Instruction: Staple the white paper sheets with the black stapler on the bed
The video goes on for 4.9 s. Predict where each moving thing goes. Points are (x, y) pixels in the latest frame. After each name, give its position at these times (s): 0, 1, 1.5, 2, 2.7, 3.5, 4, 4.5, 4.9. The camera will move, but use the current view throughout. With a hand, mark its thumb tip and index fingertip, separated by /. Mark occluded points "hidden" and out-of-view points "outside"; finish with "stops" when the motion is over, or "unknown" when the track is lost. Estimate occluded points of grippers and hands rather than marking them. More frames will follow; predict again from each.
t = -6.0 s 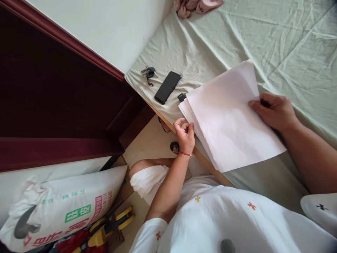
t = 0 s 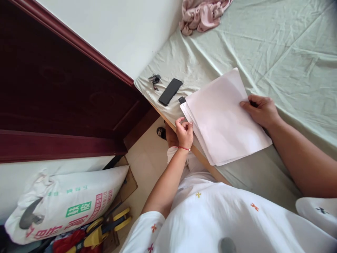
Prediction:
left hand: (192, 120)/(185, 118) (191, 120)/(184, 121) (192, 120)/(186, 120) (191, 119)/(182, 117) (188, 119)/(192, 123) (191, 118)/(185, 119) (191, 118)/(191, 123) (191, 118)/(192, 121) (191, 118)/(192, 121)

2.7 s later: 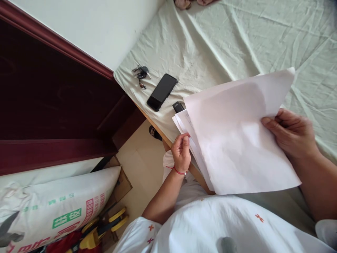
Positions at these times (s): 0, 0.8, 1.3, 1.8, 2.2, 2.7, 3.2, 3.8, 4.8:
stack of white paper sheets: (240, 136) (233, 139) (231, 139) (230, 137) (230, 137) (230, 139) (229, 139) (207, 128) (187, 97)
left hand: (187, 137)/(191, 138) (191, 137)/(182, 134) (190, 136)/(189, 138) (191, 136)/(191, 136) (191, 136)/(191, 135) (193, 136)/(191, 141) (200, 136)/(196, 133) (178, 131)/(173, 126) (165, 127)/(161, 120)
right hand: (260, 120)/(260, 120) (255, 122)/(266, 130) (255, 123)/(258, 127) (256, 121)/(259, 123) (256, 121)/(256, 121) (256, 123)/(255, 119) (255, 122)/(255, 120) (254, 123)/(256, 116) (244, 131)/(252, 113)

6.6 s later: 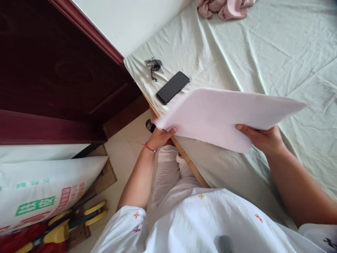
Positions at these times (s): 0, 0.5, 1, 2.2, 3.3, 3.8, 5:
stack of white paper sheets: (221, 117) (212, 119) (217, 106) (222, 129) (233, 149) (233, 145) (233, 145)
left hand: (177, 129)/(175, 125) (175, 123)/(175, 127) (177, 125)/(181, 124) (191, 134)/(188, 139) (189, 129)/(186, 116) (194, 128)/(193, 117) (185, 129)/(197, 118)
right hand: (237, 127)/(239, 120) (244, 132)/(248, 122) unknown

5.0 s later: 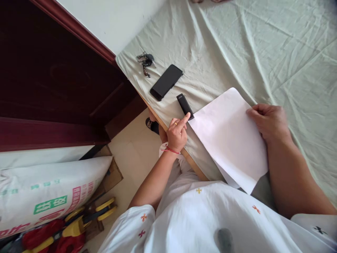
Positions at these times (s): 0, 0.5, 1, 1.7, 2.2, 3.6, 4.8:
stack of white paper sheets: (231, 138) (234, 122) (219, 130) (220, 126) (221, 128) (219, 131) (197, 115)
left hand: (181, 124)/(192, 112) (177, 126)/(177, 111) (193, 133)/(197, 136) unknown
right hand: (248, 113)/(248, 115) (264, 104)/(265, 106) (244, 106)/(245, 111) (241, 109)/(243, 112) (239, 110)/(243, 112) (237, 111)/(242, 113) (239, 109)/(237, 102)

